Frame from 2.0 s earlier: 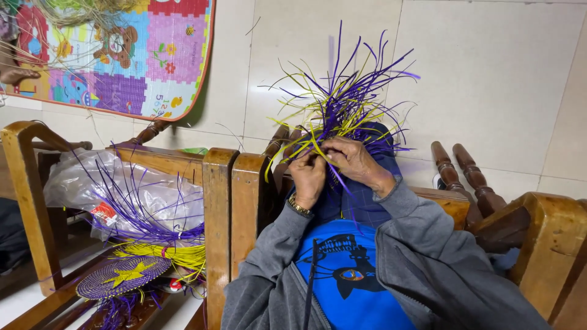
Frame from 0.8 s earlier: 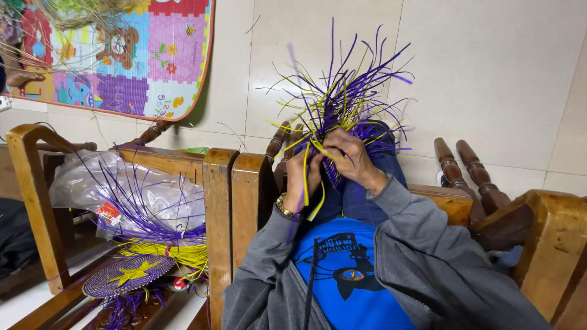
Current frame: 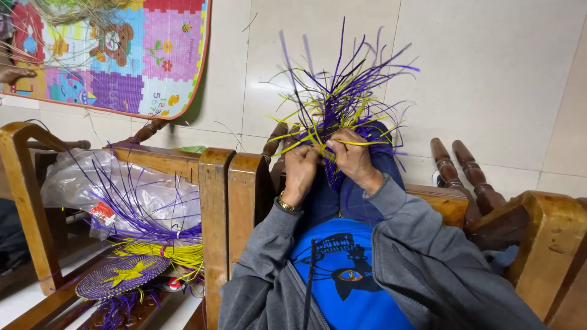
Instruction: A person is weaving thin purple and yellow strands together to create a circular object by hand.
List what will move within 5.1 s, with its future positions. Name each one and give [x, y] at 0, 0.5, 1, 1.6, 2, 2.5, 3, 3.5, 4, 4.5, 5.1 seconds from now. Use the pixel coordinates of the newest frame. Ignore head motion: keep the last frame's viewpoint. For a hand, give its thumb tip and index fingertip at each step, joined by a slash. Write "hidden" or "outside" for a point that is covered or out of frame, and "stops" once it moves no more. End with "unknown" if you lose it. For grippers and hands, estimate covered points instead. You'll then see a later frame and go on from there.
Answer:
unfinished purple and yellow woven piece with loose strands: [332, 134] [331, 132] [331, 132] [331, 126] [330, 126] [330, 130] [333, 128] [333, 129] [335, 136] [325, 155] [328, 153]
left hand: [316, 152]/[320, 158] [318, 147]/[320, 145] [318, 147]/[324, 145] [317, 149]/[321, 145] [320, 147]/[319, 151] [315, 150]/[319, 148] [324, 146]/[324, 149] [321, 142]/[323, 143] [318, 144]/[320, 151] [308, 174]/[309, 174] [308, 172]/[309, 175]
right hand: [329, 138]/[331, 142] [329, 140]/[332, 142] [320, 145]/[319, 140] [321, 148]/[316, 142] [325, 142]/[321, 142] [320, 142]/[316, 141] [326, 138]/[323, 141] [326, 140]/[323, 134] [324, 182]/[328, 184] [318, 179]/[309, 176] [302, 161]/[296, 150]

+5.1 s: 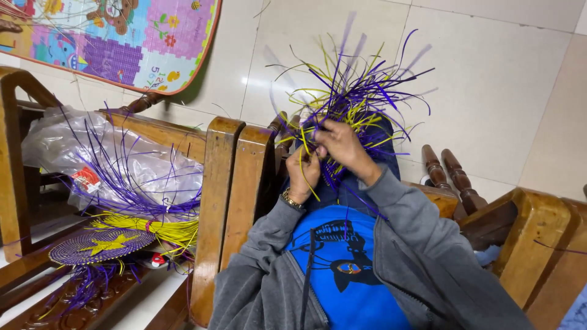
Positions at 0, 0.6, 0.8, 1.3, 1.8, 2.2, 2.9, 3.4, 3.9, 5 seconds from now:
left hand: [317, 150]/[318, 152] [322, 145]/[318, 147] [322, 145]/[319, 145] [321, 152]/[321, 154] [322, 154]/[320, 146] [324, 153]/[315, 137] [322, 149]/[317, 142] [320, 158]/[313, 158] [322, 143]/[317, 150] [309, 149]/[311, 156]
right hand: [314, 136]/[308, 125] [326, 150]/[325, 145] [324, 152]/[322, 146] [323, 149]/[328, 146] [323, 149]/[323, 145] [328, 146]/[324, 145] [329, 143]/[326, 141] [294, 206]/[288, 210] [329, 161]/[325, 156] [329, 163]/[317, 164]

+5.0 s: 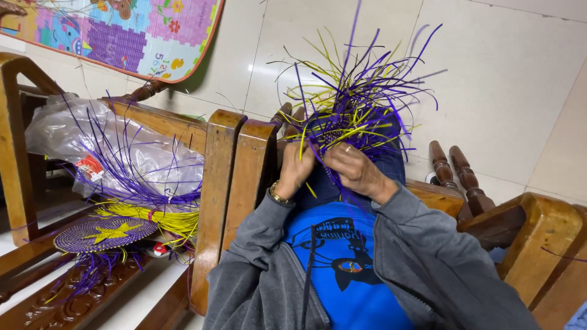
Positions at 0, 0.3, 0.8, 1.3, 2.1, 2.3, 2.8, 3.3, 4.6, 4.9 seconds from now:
unfinished purple and yellow woven piece with loose strands: [336, 135] [338, 127] [340, 129] [342, 129] [337, 130] [339, 127] [336, 129] [341, 126] [344, 122] [345, 122]
left hand: [312, 145]/[314, 152] [312, 148]/[316, 151] [326, 150]/[326, 151] [325, 152]/[329, 153] [323, 149]/[323, 146] [326, 151]/[327, 147] [322, 146]/[324, 144] [326, 147]/[327, 146] [336, 141]/[335, 138] [327, 141]/[328, 140]
right hand: [332, 162]/[320, 162] [320, 148]/[320, 150] [342, 138]/[347, 142] [327, 147]/[329, 144] [354, 143]/[353, 143] [327, 143]/[325, 142] [344, 137]/[339, 137] [330, 151]/[325, 148] [334, 138]/[332, 137] [335, 142]/[331, 143]

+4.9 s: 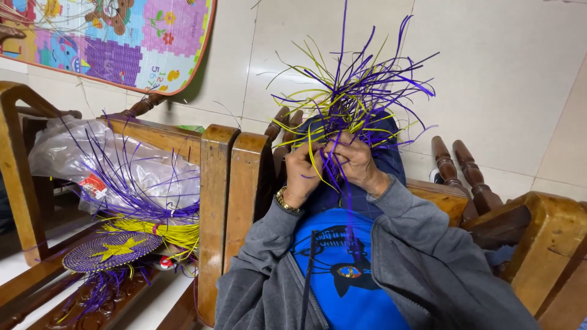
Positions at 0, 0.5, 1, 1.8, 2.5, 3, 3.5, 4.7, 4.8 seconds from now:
right hand: [328, 151]/[325, 153] [325, 140]/[317, 144] [324, 149]/[324, 146] [325, 148]/[319, 142] [330, 154]/[321, 145] [318, 159]/[319, 161] [318, 147]/[317, 153] [332, 137]/[333, 136] [337, 138]/[335, 137]

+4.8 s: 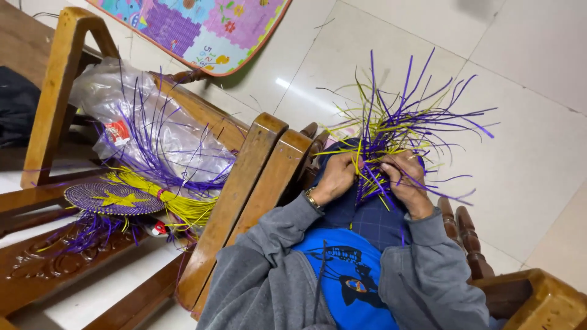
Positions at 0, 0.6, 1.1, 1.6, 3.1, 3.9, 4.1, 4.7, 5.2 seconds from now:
unfinished purple and yellow woven piece with loose strands: [372, 154] [381, 150] [374, 151] [377, 148] [379, 154] [367, 171] [368, 166] [358, 181] [362, 169]
left hand: [357, 162]/[362, 165] [362, 166]/[368, 161] [357, 159]/[361, 159] [358, 159]/[359, 156] [357, 159]/[361, 157] [339, 179]/[341, 185] [345, 178]/[346, 183] [347, 175]/[344, 179] [350, 176]/[348, 179]
right hand: [382, 161]/[380, 160] [366, 164]/[367, 156] [369, 169]/[363, 167] [368, 147]/[366, 149] [363, 177]/[365, 181] [348, 224]/[347, 198] [356, 188]/[359, 173] [366, 154]/[397, 98] [356, 180]/[351, 170]

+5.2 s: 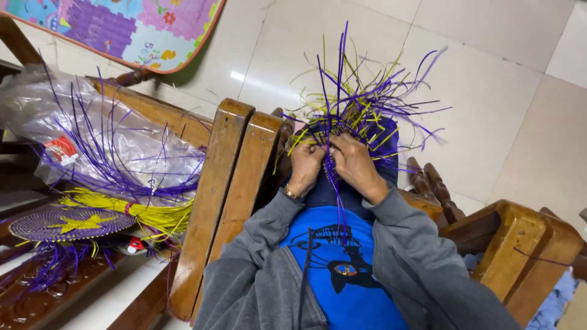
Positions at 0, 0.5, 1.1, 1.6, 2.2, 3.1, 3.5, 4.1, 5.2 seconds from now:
right hand: [333, 148]/[327, 139] [339, 134]/[345, 136] [328, 145]/[328, 143] [311, 167]/[311, 167] [333, 160]/[331, 151] [330, 149]/[329, 143] [331, 142]/[332, 147] [335, 144]/[332, 141] [349, 140]/[345, 137]

